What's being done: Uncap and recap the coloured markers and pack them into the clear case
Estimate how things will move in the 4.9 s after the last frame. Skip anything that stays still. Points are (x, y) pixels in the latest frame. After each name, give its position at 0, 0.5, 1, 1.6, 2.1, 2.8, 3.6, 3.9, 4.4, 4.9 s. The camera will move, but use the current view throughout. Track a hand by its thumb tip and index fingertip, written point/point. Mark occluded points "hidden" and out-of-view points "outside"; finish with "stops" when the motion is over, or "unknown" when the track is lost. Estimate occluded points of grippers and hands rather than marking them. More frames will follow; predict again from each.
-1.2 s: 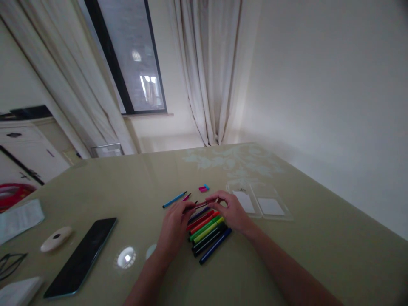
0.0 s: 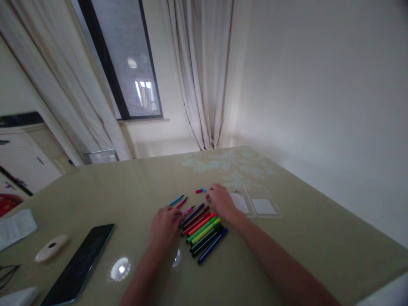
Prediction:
magenta marker: (182, 203) (182, 203) (182, 203) (182, 203) (182, 203) (182, 203) (189, 202) (193, 202) (200, 205) (205, 220)
pink marker: (187, 212) (192, 207) (194, 207) (195, 207) (198, 209) (202, 216) (194, 224) stops
magenta cap: (199, 191) (199, 191) (199, 191) (199, 191) (199, 191) (199, 191) (212, 198) (212, 194) (211, 201) (217, 218)
pink cap: (208, 196) (208, 199) (211, 195) (210, 198) (209, 203) (208, 212) (206, 215) stops
left hand: (181, 214)/(183, 215) (186, 210)/(188, 208) (189, 210)/(190, 208) (189, 209)/(190, 208) (191, 211)/(194, 210) (196, 212)/(198, 217) (184, 206)/(185, 203) (187, 208)/(188, 205) (187, 210)/(190, 208) (175, 205)/(178, 204)
right hand: (208, 197)/(207, 199) (206, 201)/(204, 200) (210, 197)/(209, 195) (210, 198)/(204, 195) (206, 205)/(206, 198) (204, 212)/(203, 212) (208, 197)/(207, 197) (210, 196)/(208, 195) (207, 203)/(204, 203) (208, 199)/(208, 203)

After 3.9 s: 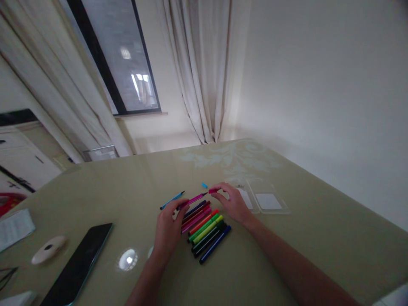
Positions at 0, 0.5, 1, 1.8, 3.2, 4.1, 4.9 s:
light blue marker: (173, 200) (173, 200) (175, 200) (193, 198) (192, 203) (198, 200) (185, 195)
dark blue marker: (215, 244) (215, 244) (215, 244) (215, 244) (215, 244) (216, 231) (200, 221)
magenta marker: (193, 201) (200, 203) (206, 217) (208, 230) (203, 228) (206, 209) (196, 203)
pink marker: (196, 220) (196, 220) (196, 220) (196, 220) (196, 220) (207, 212) (197, 205)
dark red marker: (196, 214) (196, 214) (196, 214) (196, 214) (196, 214) (204, 205) (192, 200)
red marker: (200, 221) (200, 221) (200, 221) (200, 221) (200, 221) (209, 215) (198, 207)
bunch of green, yellow and dark markers: (207, 229) (207, 229) (207, 229) (207, 229) (207, 229) (210, 223) (198, 214)
clear plastic case: (256, 197) (256, 197) (256, 197) (256, 197) (256, 197) (254, 197) (244, 200)
light blue cap: (205, 185) (205, 185) (205, 185) (216, 191) (199, 198) (202, 196) (191, 189)
magenta cap: (213, 190) (212, 198) (219, 214) (222, 230) hidden hidden hidden
left hand: (187, 205)/(189, 201) (188, 207)/(191, 205) (175, 202)/(179, 200) (186, 203)/(185, 200) (186, 205)/(189, 205) (213, 236)/(201, 204) (202, 221)/(189, 198)
right hand: (211, 192)/(209, 191) (208, 199)/(205, 199) (209, 195)/(210, 199) (215, 194)/(214, 191) (207, 228)/(209, 225) (236, 183)/(236, 181) (229, 189)/(229, 189)

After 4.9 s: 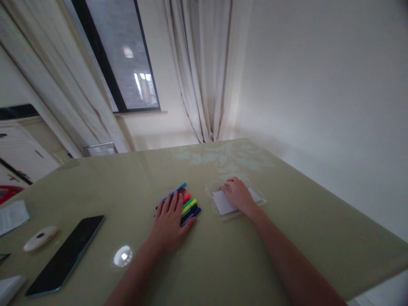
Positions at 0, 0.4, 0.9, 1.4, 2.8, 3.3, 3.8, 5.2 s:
dark blue marker: (191, 217) (185, 221) (185, 221) (187, 222) (188, 203) (191, 209) (192, 207) (204, 204)
magenta marker: (186, 197) (179, 199) (181, 197) (173, 197) stops
pink marker: (187, 200) (181, 202) (183, 199) (175, 199) stops
dark red marker: (182, 195) (176, 197) (180, 193) (172, 194) stops
red marker: (187, 201) (181, 204) (184, 201) (175, 200) stops
bunch of green, yellow and dark markers: (187, 208) (183, 210) (185, 208) (177, 204) stops
clear plastic case: (236, 198) (232, 201) (232, 200) (232, 200) (229, 210) stops
left hand: (193, 217)/(183, 195) (175, 200)/(166, 190) (172, 191)/(168, 183) (175, 194)/(172, 186) (189, 203)/(189, 204) (196, 208)/(197, 202) (194, 210)/(196, 202) (205, 223)/(205, 212)
right hand: (223, 187)/(223, 187) (219, 190)/(219, 189) (219, 189)/(221, 189) (219, 189)/(221, 189) (208, 188)/(212, 196) (200, 193)/(200, 196) (200, 197)/(200, 196) (209, 188)/(207, 184)

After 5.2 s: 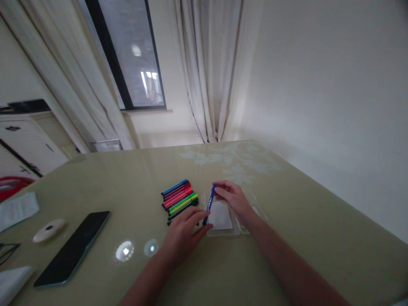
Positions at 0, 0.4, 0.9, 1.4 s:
dark blue marker: (209, 205) (210, 211) (208, 212) (208, 214)
left hand: (209, 224)/(210, 213) (211, 231)/(215, 221) (207, 229)/(212, 227) (187, 211)/(185, 211)
right hand: (214, 190)/(212, 185) (208, 200)/(206, 195) (207, 202)/(205, 202) (208, 198)/(205, 197)

